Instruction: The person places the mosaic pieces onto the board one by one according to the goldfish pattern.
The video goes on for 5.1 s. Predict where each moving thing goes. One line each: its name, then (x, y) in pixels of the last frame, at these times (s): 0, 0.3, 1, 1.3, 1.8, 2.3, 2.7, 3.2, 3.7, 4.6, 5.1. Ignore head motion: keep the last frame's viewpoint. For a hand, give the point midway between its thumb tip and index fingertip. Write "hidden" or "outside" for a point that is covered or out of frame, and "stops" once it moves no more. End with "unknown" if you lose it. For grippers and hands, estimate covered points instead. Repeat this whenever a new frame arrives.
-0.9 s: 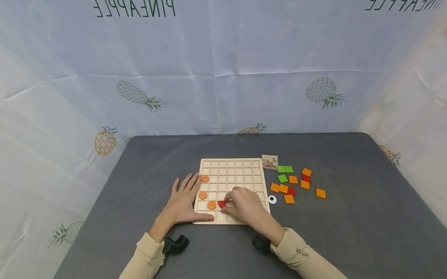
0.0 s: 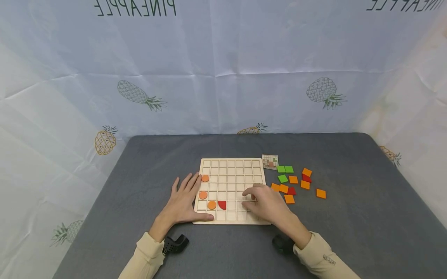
white round eye tile: (273, 200) (273, 200) (273, 200) (273, 200) (272, 200) (272, 201) (273, 201) (273, 199) (272, 196) (247, 185) (226, 191)
right hand: (243, 203) (256, 201) (277, 203) (277, 205) (275, 206) (272, 204) (272, 205) (272, 204) (271, 200) (244, 190) (224, 195)

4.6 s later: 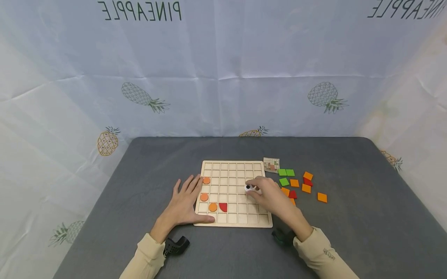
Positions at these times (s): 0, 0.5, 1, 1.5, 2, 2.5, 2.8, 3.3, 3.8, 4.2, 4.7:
white round eye tile: (249, 188) (228, 193) (221, 197) stops
right hand: (246, 192) (225, 197) (219, 201) (220, 200) (222, 199) (227, 198) (238, 195) (264, 190) (275, 191) stops

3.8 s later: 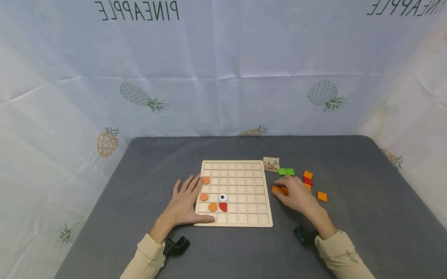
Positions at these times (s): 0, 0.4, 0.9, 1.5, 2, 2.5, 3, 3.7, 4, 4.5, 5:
orange square tile: (276, 189) (276, 189) (276, 189) (274, 187) (268, 186) (254, 182) (239, 181) (226, 183) (224, 185) (223, 187) (223, 188)
right hand: (275, 190) (275, 193) (275, 193) (273, 190) (266, 189) (253, 186) (236, 185) (222, 187) (220, 189) stops

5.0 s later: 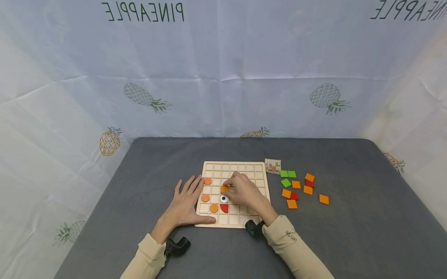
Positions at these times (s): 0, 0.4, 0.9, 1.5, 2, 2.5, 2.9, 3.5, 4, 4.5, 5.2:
red quarter-circle tile: (294, 196) (294, 196) (294, 196) (294, 196) (294, 196) (294, 196) (294, 196) (295, 195) (295, 193) (284, 189) (258, 179)
right hand: (222, 192) (223, 192) (227, 189) (253, 187) (280, 192) (294, 198) (296, 200) (296, 200) (296, 197) (286, 192) (259, 183)

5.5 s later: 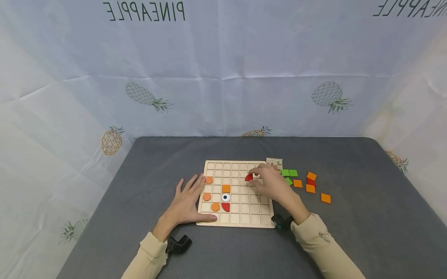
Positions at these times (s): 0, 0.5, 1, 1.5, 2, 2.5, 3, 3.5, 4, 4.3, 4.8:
red quarter-circle tile: (249, 177) (228, 178) stops
right hand: (249, 181) (227, 181) (225, 183) (226, 183) (227, 183) (233, 182) (262, 186) (285, 193) (291, 205) (291, 208) (293, 209)

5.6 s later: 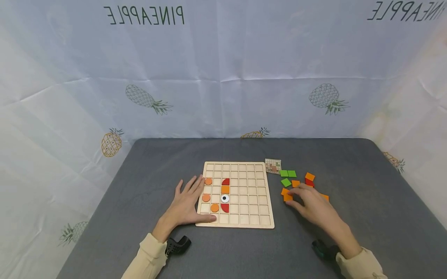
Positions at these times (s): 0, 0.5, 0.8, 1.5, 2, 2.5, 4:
orange square tile: (288, 198) (272, 191) (261, 188) (236, 188) stops
right hand: (288, 203) (271, 197) (261, 193) (234, 192) (232, 193) (233, 193) (284, 196)

